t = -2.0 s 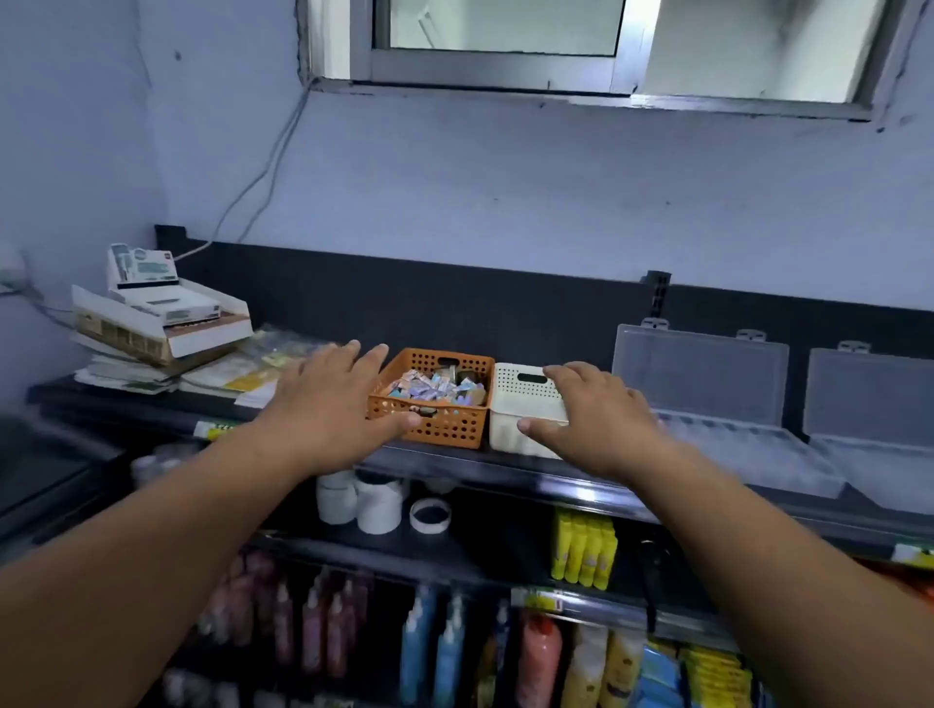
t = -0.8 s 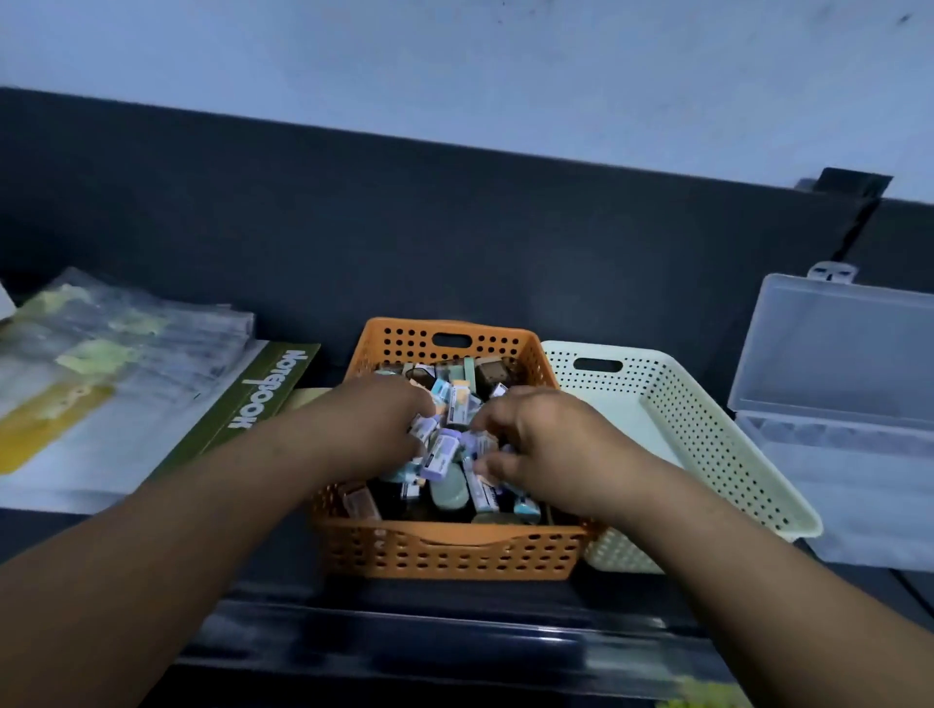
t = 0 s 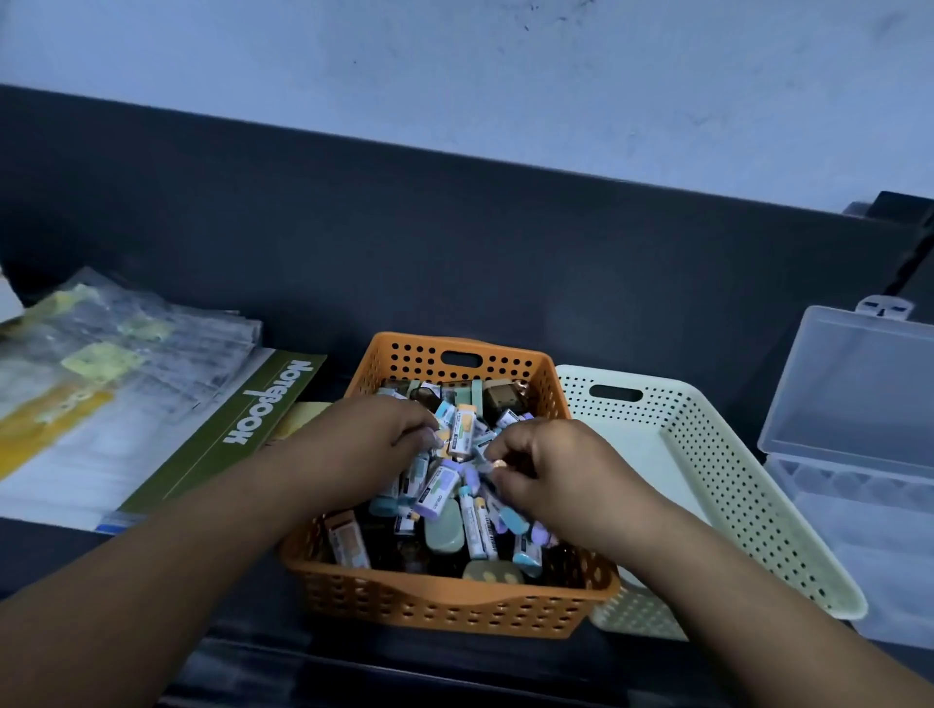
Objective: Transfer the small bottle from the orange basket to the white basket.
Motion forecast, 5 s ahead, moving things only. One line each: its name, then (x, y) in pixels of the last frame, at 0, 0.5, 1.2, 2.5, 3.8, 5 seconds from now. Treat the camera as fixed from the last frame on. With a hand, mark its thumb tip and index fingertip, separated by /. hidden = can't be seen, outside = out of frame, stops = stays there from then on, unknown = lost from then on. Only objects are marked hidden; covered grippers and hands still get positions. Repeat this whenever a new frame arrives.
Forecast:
purple eraser in white sleeve: (439, 438) (575, 409) (598, 483) stops
orange eraser in white sleeve: (495, 463) (634, 425) (661, 530) stops
orange eraser in white sleeve: (463, 431) hidden hidden (428, 424) (624, 476) hidden
purple eraser in white sleeve: (438, 489) (438, 489) (438, 489) (429, 475) (679, 470) hidden
left hand: (439, 428)/(449, 428) (563, 363)/(569, 387) (505, 418)/(504, 407) (404, 403)/(432, 396) (628, 441)/(637, 435) (468, 423)/(472, 395)
right hand: (489, 468)/(481, 462) (654, 425)/(652, 425) (622, 441)/(602, 424) (450, 478)/(445, 469) (693, 457)/(681, 451) (505, 438)/(485, 427)

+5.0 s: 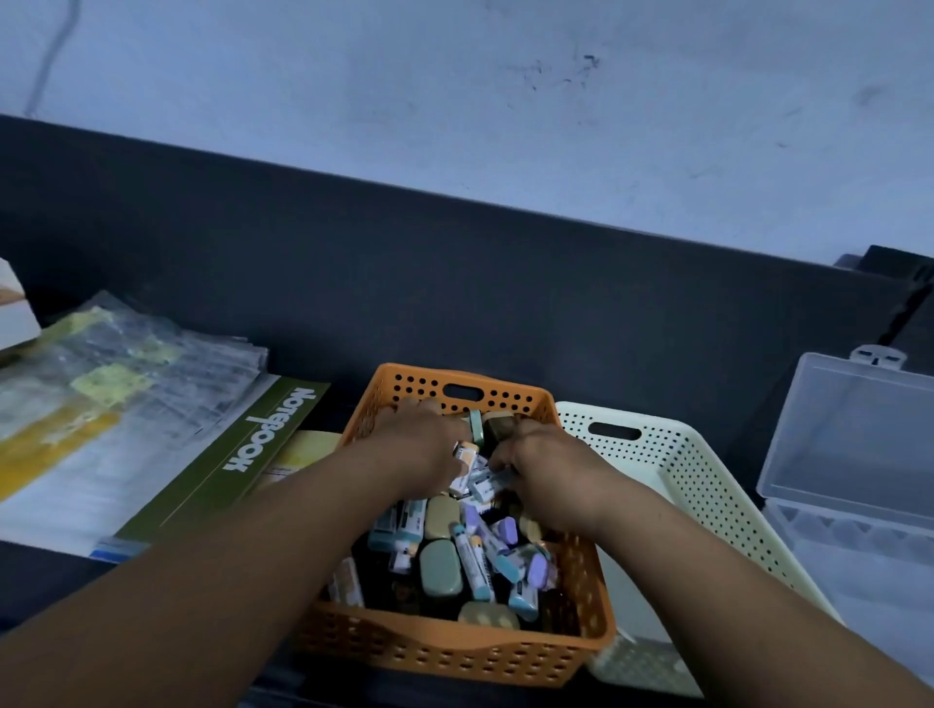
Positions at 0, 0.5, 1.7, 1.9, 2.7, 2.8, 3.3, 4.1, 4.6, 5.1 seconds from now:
pastel eraser in white sleeve: (464, 460) (474, 434) hidden hidden hidden hidden hidden hidden hidden hidden
teal eraser in white sleeve: (493, 476) (540, 428) hidden hidden hidden hidden hidden hidden hidden hidden
teal eraser in white sleeve: hidden hidden (466, 457) (467, 458) (624, 475) (644, 518) (631, 608) hidden hidden hidden
purple eraser in white sleeve: hidden hidden hidden (506, 458) (655, 502) (674, 538) (672, 614) stops
teal eraser in white sleeve: hidden hidden hidden hidden hidden hidden hidden (500, 521) (618, 477) hidden
purple eraser in white sleeve: hidden hidden hidden hidden hidden hidden hidden (542, 535) (654, 549) (637, 569)
left hand: (468, 459)/(472, 430) (474, 418)/(476, 408) (455, 448)/(462, 441) (450, 449)/(461, 438) (612, 465)/(617, 461) (633, 505)/(637, 491) (525, 483)/(528, 470) (494, 522)/(490, 525) (614, 473)/(616, 467) (548, 500)/(548, 495)
right hand: (504, 475)/(484, 463) (568, 421)/(556, 427) (509, 462)/(489, 456) (509, 456)/(492, 443) (654, 475)/(650, 474) (668, 508)/(668, 508) (601, 500)/(593, 501) (534, 497)/(539, 505) (650, 503)/(659, 518) (603, 491)/(600, 496)

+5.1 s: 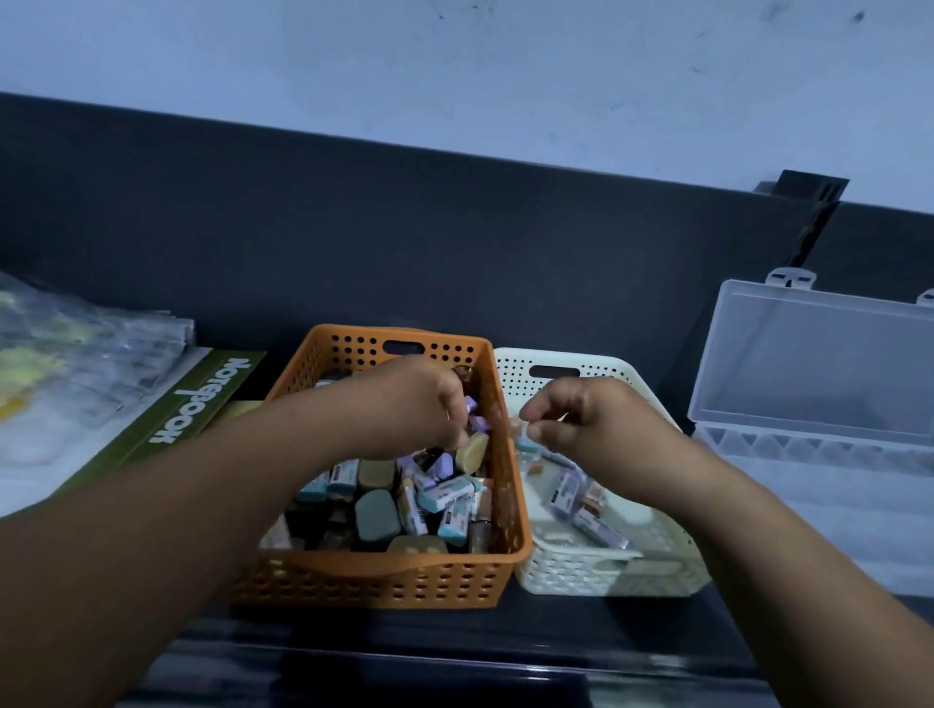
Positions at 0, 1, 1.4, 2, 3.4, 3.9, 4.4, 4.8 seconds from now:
teal eraser in white sleeve: hidden hidden (395, 410) (493, 366) hidden hidden hidden hidden
teal eraser in white sleeve: (455, 518) (449, 510) (447, 508) (561, 387) hidden hidden hidden hidden
orange eraser in white sleeve: hidden hidden hidden hidden (376, 418) (380, 420) (460, 358) (549, 410)
teal eraser in white sleeve: hidden hidden hidden hidden (399, 427) (407, 428) (507, 369) (589, 417)
left hand: (472, 435)/(472, 431) (444, 495)/(435, 492) (382, 398)/(388, 409) (483, 340)/(483, 355) (367, 413)/(376, 403) (354, 418)/(377, 416) (452, 364)/(457, 363) (545, 399)/(550, 391)
right hand: (525, 422)/(521, 426) (444, 537)/(442, 503) (434, 530)/(420, 481) (574, 382)/(564, 377) (408, 411)/(389, 401) (415, 414)/(402, 412) (528, 363)/(528, 369) (606, 402)/(607, 408)

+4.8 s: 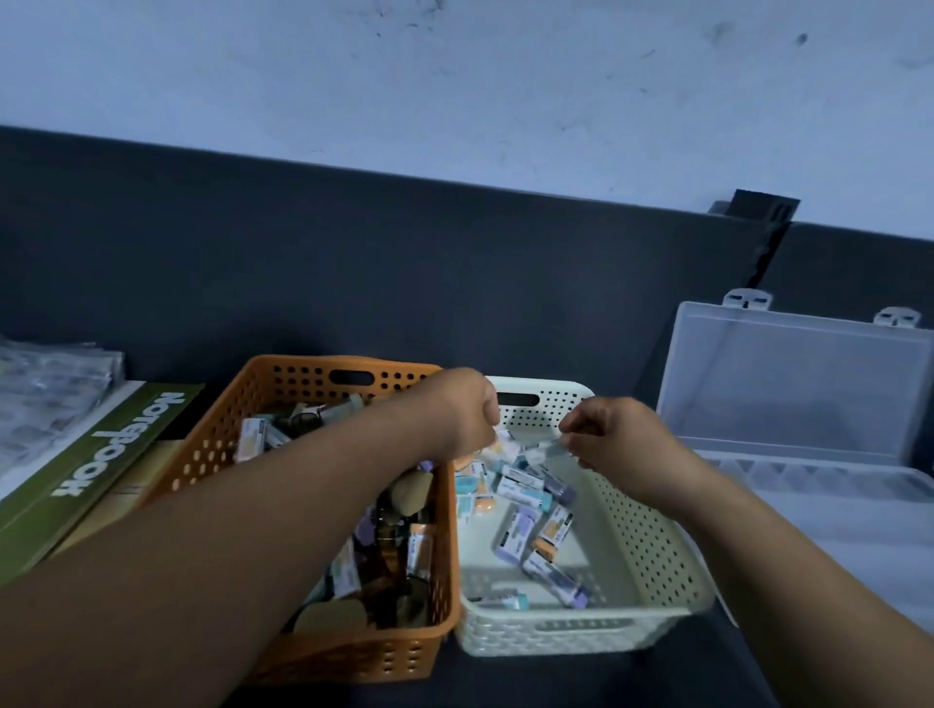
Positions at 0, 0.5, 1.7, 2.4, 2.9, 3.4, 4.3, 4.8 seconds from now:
teal eraser in white sleeve: (544, 450) hidden (592, 485) stops
orange eraser in white sleeve: (351, 483) (351, 483) (380, 415) (482, 522) hidden hidden hidden hidden
purple eraser in white sleeve: (400, 448) (400, 448) (429, 412) (520, 481) hidden hidden hidden hidden
teal eraser in white sleeve: (268, 520) (268, 520) (268, 520) (268, 520) (268, 520) (277, 521) (367, 443) (538, 488)
purple eraser in white sleeve: hidden hidden hidden hidden (335, 513) (341, 519) (440, 467) (585, 553)
left hand: (496, 433)/(502, 424) (321, 429)/(333, 424) (370, 412)/(380, 413) (460, 447)/(461, 430) (273, 507)/(300, 487) (271, 545)/(310, 483) (348, 425)/(358, 422) (534, 499)/(540, 480)
right hand: (560, 435)/(561, 441) (421, 421)/(410, 417) (431, 405)/(411, 395) (526, 450)/(509, 446) (339, 508)/(311, 489) (342, 518)/(322, 504) (467, 474)/(453, 454) (605, 517)/(573, 514)

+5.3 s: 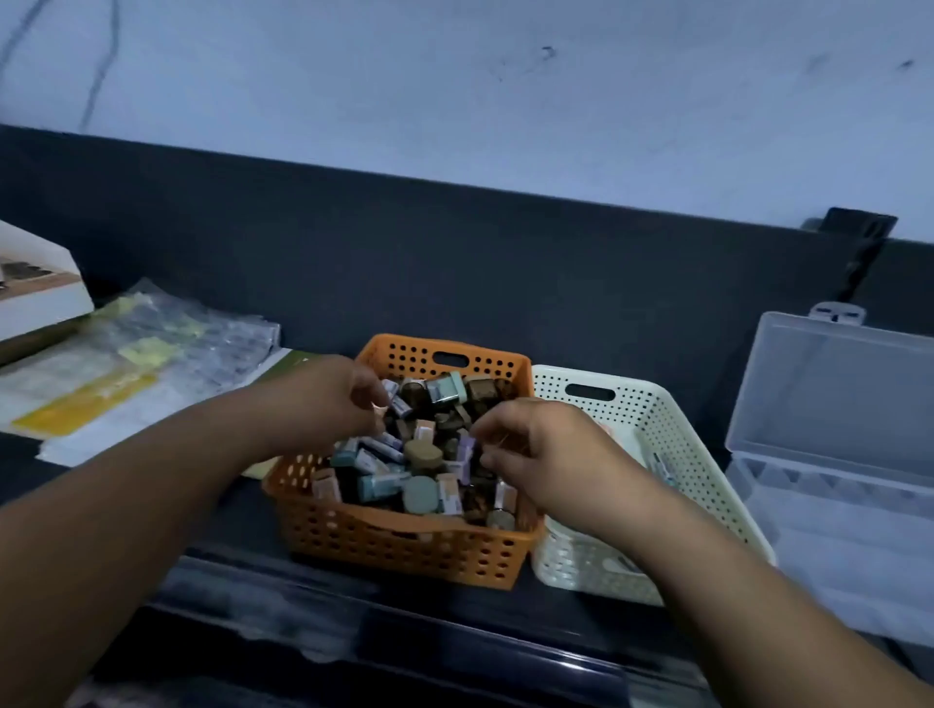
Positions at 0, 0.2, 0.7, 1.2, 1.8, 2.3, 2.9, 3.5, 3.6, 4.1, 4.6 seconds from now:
teal eraser in white sleeve: (382, 486) (382, 486) (382, 486) (382, 480) (512, 413) hidden hidden hidden hidden hidden hidden
orange eraser in white sleeve: (450, 495) (450, 495) (443, 484) (437, 474) (562, 414) hidden hidden hidden hidden hidden hidden
orange eraser in white sleeve: (423, 432) (423, 432) (423, 432) (423, 432) (423, 432) (423, 432) (423, 432) (421, 428) (429, 406) (576, 436) hidden
purple eraser in white sleeve: (464, 451) (464, 451) (464, 451) (464, 451) (464, 451) (464, 451) (457, 445) (454, 422) (472, 405) (616, 461) hidden
left hand: (387, 427)/(393, 407) (357, 444)/(377, 418) (373, 469)/(404, 458) (384, 481)/(376, 466) (501, 412)/(509, 395) (511, 386)/(517, 376) (395, 415)/(418, 412) (424, 423)/(428, 414) (433, 399)/(433, 390) (588, 416)/(584, 411) (446, 409)/(453, 410)
right hand: (480, 447)/(464, 429) (412, 449)/(404, 436) (408, 497)/(432, 484) (411, 500)/(427, 459) (562, 434)/(553, 414) (598, 444)/(584, 420) (459, 447)/(435, 436) (456, 423)/(452, 407) (476, 407)/(475, 388) (625, 444)/(619, 423) (496, 430)/(483, 416)

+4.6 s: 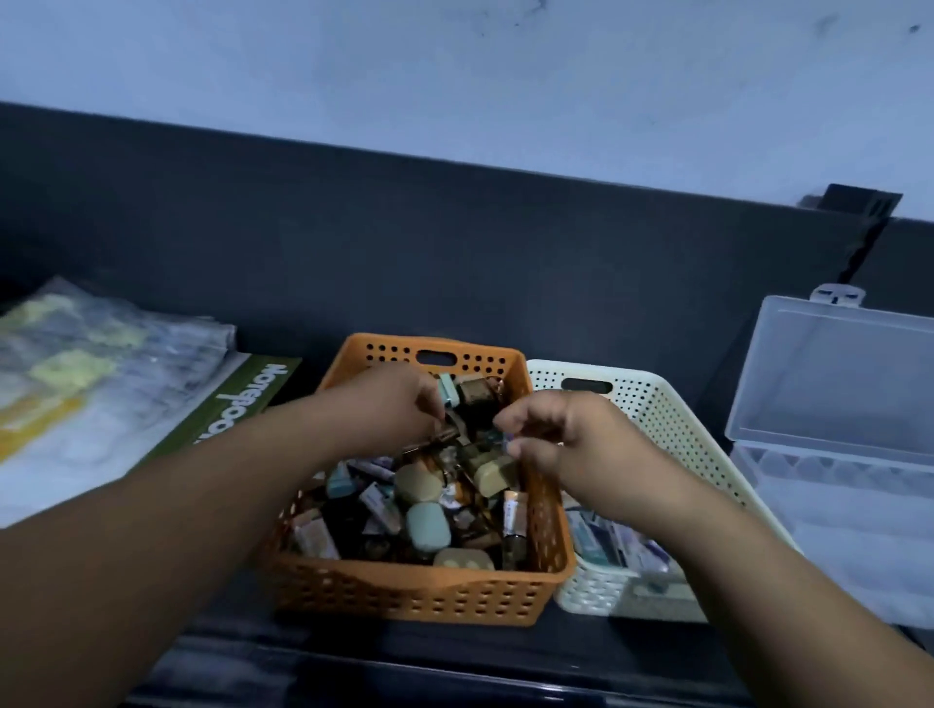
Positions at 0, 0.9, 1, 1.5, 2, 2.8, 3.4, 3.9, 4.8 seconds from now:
pair of purple erasers: hidden hidden hidden (438, 392) (599, 434) hidden hidden hidden hidden
teal eraser in white sleeve: hidden hidden hidden (344, 471) (345, 472) (346, 472) (359, 468) (520, 396) hidden
orange eraser in white sleeve: (385, 512) (385, 512) (385, 512) (385, 512) (383, 513) (379, 515) (446, 459) (553, 422) hidden
left hand: (443, 422)/(451, 422) (370, 456)/(370, 466) (371, 452)/(371, 467) (430, 364)/(444, 366) (567, 399)/(570, 378) (353, 471)/(391, 444) (361, 490)/(391, 458) (513, 372)/(521, 371) (407, 373)/(406, 348)
right hand: (507, 447)/(492, 434) (435, 464)/(430, 445) (437, 459)/(431, 444) (437, 412)/(441, 402) (606, 447)/(609, 430) (373, 522)/(364, 481) (416, 453)/(426, 427) (562, 399)/(566, 403) (470, 411)/(465, 391)

